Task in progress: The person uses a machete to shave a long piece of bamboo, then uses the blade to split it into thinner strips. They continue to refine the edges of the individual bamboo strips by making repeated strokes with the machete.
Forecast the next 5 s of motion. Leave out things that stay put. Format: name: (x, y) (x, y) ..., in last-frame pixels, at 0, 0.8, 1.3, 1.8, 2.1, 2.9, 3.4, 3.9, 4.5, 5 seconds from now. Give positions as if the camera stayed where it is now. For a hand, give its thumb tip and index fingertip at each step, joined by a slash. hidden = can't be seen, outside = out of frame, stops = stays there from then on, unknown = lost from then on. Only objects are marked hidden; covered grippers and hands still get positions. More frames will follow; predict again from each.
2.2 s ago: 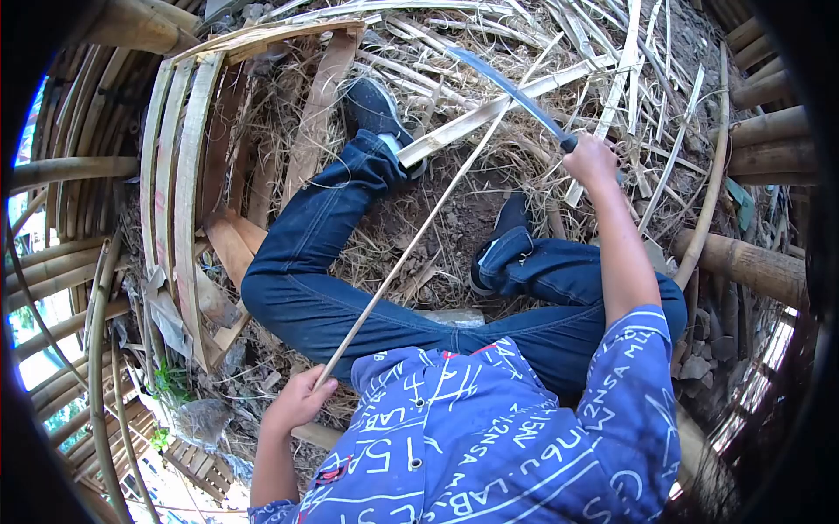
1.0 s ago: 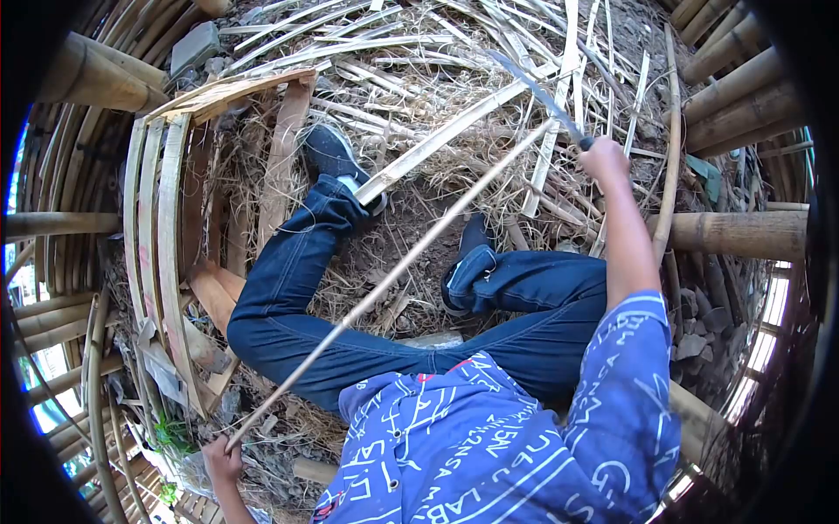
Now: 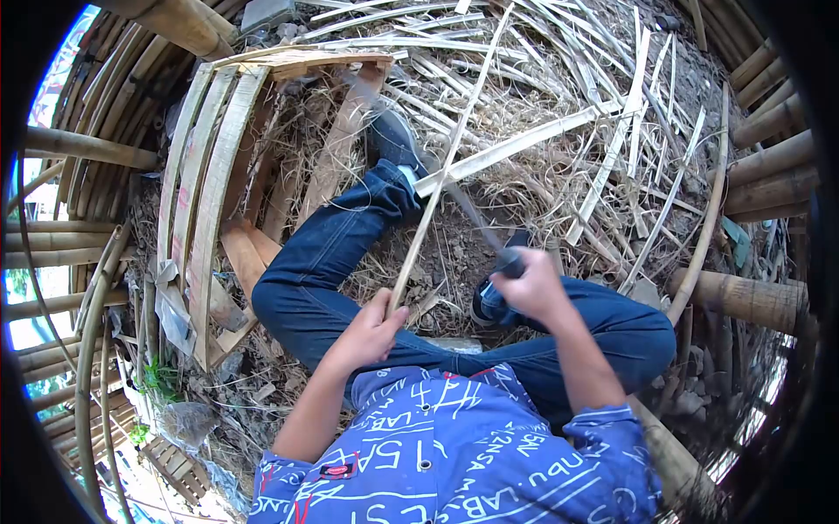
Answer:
machete with dark handle: (459, 196) (380, 281) (467, 174) (445, 195) (433, 192) (458, 174) (443, 205) (499, 161) (480, 158) (426, 245)
long bamboo strip: (448, 164) (450, 180) (447, 197) (440, 209) (426, 206) (446, 199) (447, 214) (457, 223) (434, 219) (444, 204)
left hand: (408, 311)/(401, 309) (433, 340)/(407, 335) (424, 365)/(400, 355) (411, 368)/(390, 357) (395, 365)/(374, 353) (399, 381)/(378, 364) (382, 392)/(362, 372) (371, 406)/(352, 386) (345, 406)/(327, 389) (365, 339)/(359, 362)
right hand: (496, 273)/(499, 268) (454, 310)/(459, 297) (522, 218)/(529, 213) (510, 235)/(515, 227) (496, 239)/(500, 230) (513, 224)/(514, 215) (516, 235)/(518, 224) (547, 204)/(552, 198) (540, 198)/(544, 189) (494, 267)/(496, 251)

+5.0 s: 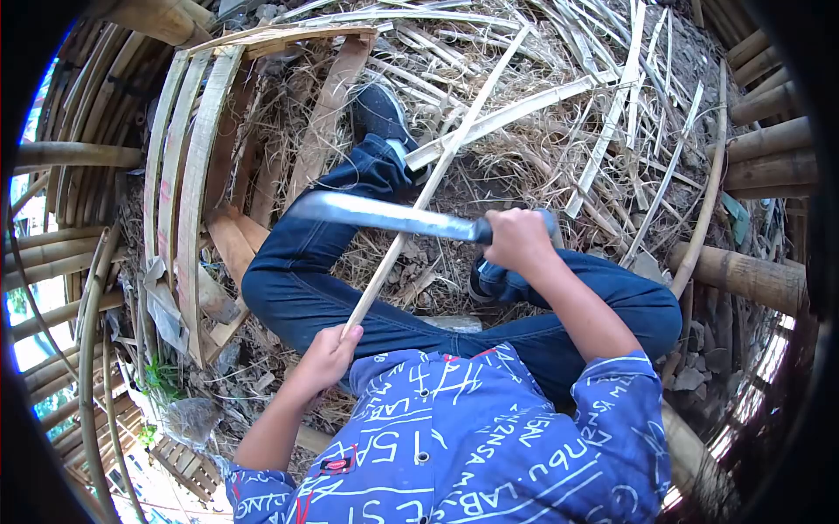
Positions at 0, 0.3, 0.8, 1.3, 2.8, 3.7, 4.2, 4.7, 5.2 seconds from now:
machete with dark handle: (419, 221) (488, 140) (518, 130) (547, 116) (614, 127) (646, 119) (667, 119) (709, 141) (635, 110)
long bamboo strip: (437, 177) (446, 190) (476, 207) (472, 212) (504, 215) (493, 199) (505, 213) (474, 184) (396, 82)
left hand: (360, 325)/(354, 349) (362, 348)/(355, 368) (355, 365)/(348, 379) (348, 369)/(344, 377) (316, 375)/(310, 381) (306, 381)/(302, 382) (306, 373)/(304, 377) (297, 373)/(294, 382) (311, 282)/(318, 290)
right hand: (492, 242)/(493, 225) (545, 177)/(548, 168) (578, 165)/(580, 157) (604, 161)/(609, 155) (647, 185)/(652, 179) (675, 173)/(681, 170) (696, 174)/(700, 171) (715, 190)/(719, 192) (658, 185)/(662, 190)

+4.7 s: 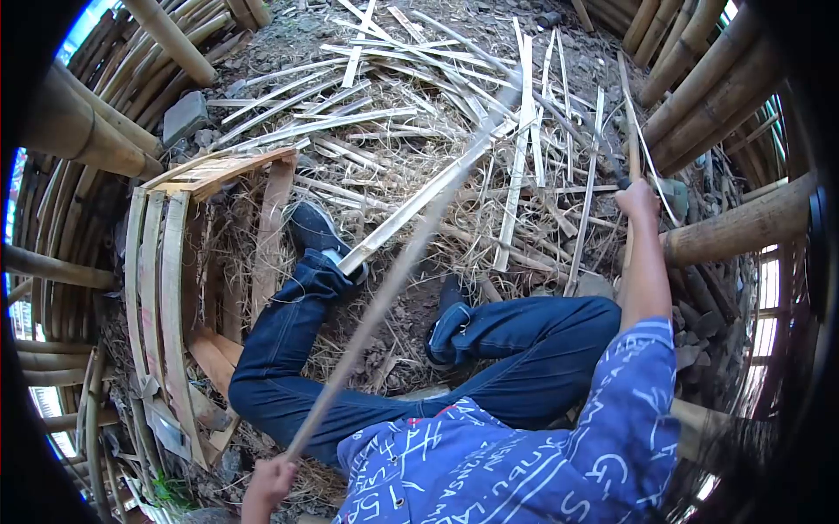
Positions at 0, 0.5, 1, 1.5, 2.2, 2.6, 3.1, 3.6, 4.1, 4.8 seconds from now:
machete with dark handle: (606, 147) (519, 158) (507, 169) (479, 190) (419, 224) (368, 287) (352, 327) (353, 331) (373, 309) (361, 325)
long bamboo strip: (400, 272) (308, 209) (390, 226) (384, 272) (388, 268) (396, 254) (396, 253) (402, 250) (399, 263) (397, 276)
left hand: (290, 460)/(289, 469) (280, 383)/(288, 388) (341, 371)/(340, 377) (355, 411)/(362, 392) (363, 420)/(348, 420) (374, 385)/(362, 390) (360, 385)/(356, 404) (361, 381)/(367, 399) (357, 399)/(360, 415) (354, 409)/(353, 421)
right hand: (626, 188)/(632, 187) (558, 216)/(565, 218) (539, 230)/(549, 234) (518, 249)/(526, 250) (473, 293)/(482, 293) (415, 337)/(424, 331) (410, 348)/(416, 335) (405, 356)/(413, 342) (439, 314)/(443, 301) (425, 331)/(430, 316)

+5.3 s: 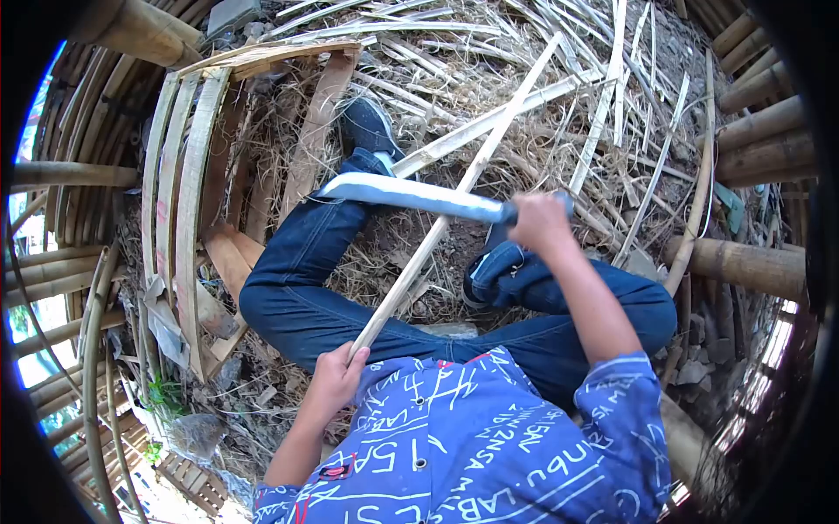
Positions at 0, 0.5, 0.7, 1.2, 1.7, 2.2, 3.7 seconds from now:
machete with dark handle: (443, 200) (454, 192) (491, 155) (491, 148) (454, 151) (558, 64) (555, 59)
long bamboo strip: (461, 193) (454, 197) (454, 210) (451, 214) (459, 196) (482, 189) (519, 193)
left hand: (365, 344)/(359, 357) (358, 349)/(350, 363) (360, 362)/(353, 373) (350, 376)/(340, 384) (341, 373)/(332, 380) (332, 380)/(321, 386) (316, 383)/(300, 387)
right hand: (517, 215)/(522, 206) (522, 224)/(522, 215) (543, 197)/(549, 190) (544, 187)/(549, 179) (538, 178)/(540, 170) (611, 132)/(616, 137) (647, 110)/(650, 107)

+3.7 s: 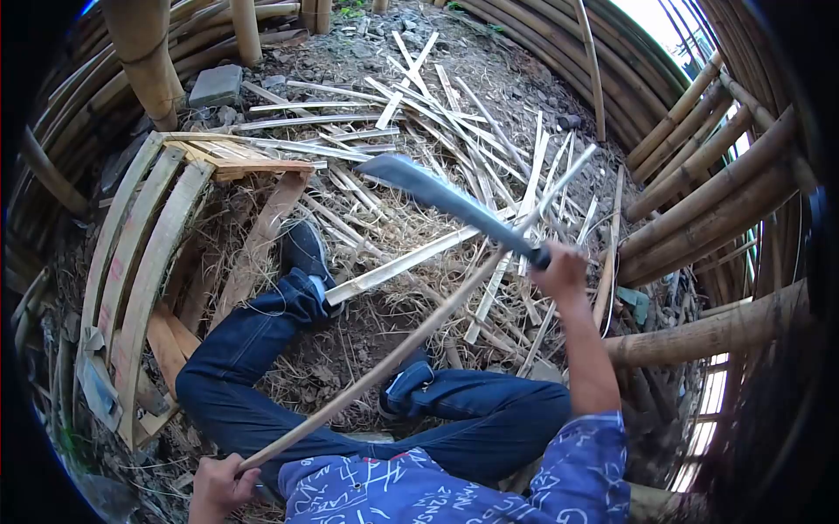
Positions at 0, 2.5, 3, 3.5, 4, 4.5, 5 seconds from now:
machete with dark handle: (472, 214) hidden hidden hidden (467, 305) (498, 283) (504, 281)
long bamboo strip: (433, 324) hidden hidden hidden (366, 338) (387, 343) (403, 354)

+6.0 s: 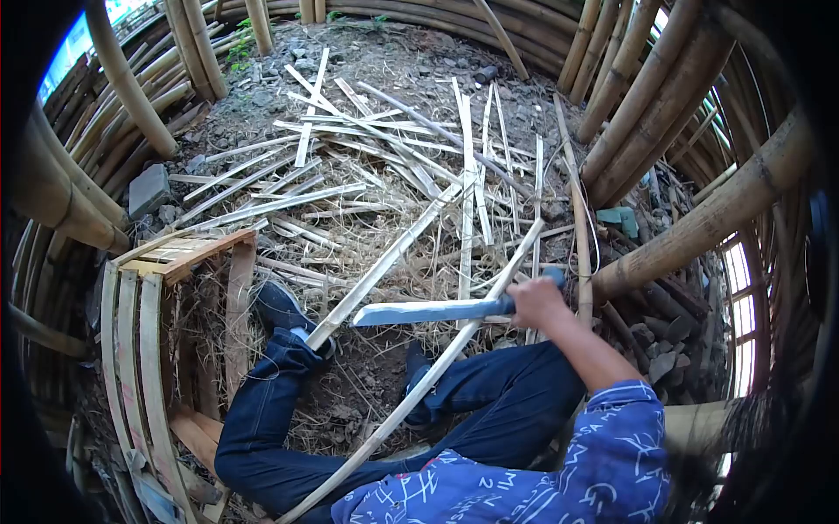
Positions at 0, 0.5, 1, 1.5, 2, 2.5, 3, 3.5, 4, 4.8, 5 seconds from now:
machete with dark handle: (456, 309) (503, 256) (434, 329) (485, 249) (509, 238) (522, 223) (500, 244) (479, 257) (506, 230) (495, 243) (499, 241)
right hand: (525, 303)/(525, 293) (553, 272)/(556, 261) (496, 322)/(497, 311) (528, 284)/(532, 273) (555, 259)/(557, 250) (559, 249)/(553, 239) (545, 274)/(549, 268) (526, 297)/(530, 286) (546, 260)/(549, 254) (539, 278)/(543, 270) (539, 277)/(546, 271)

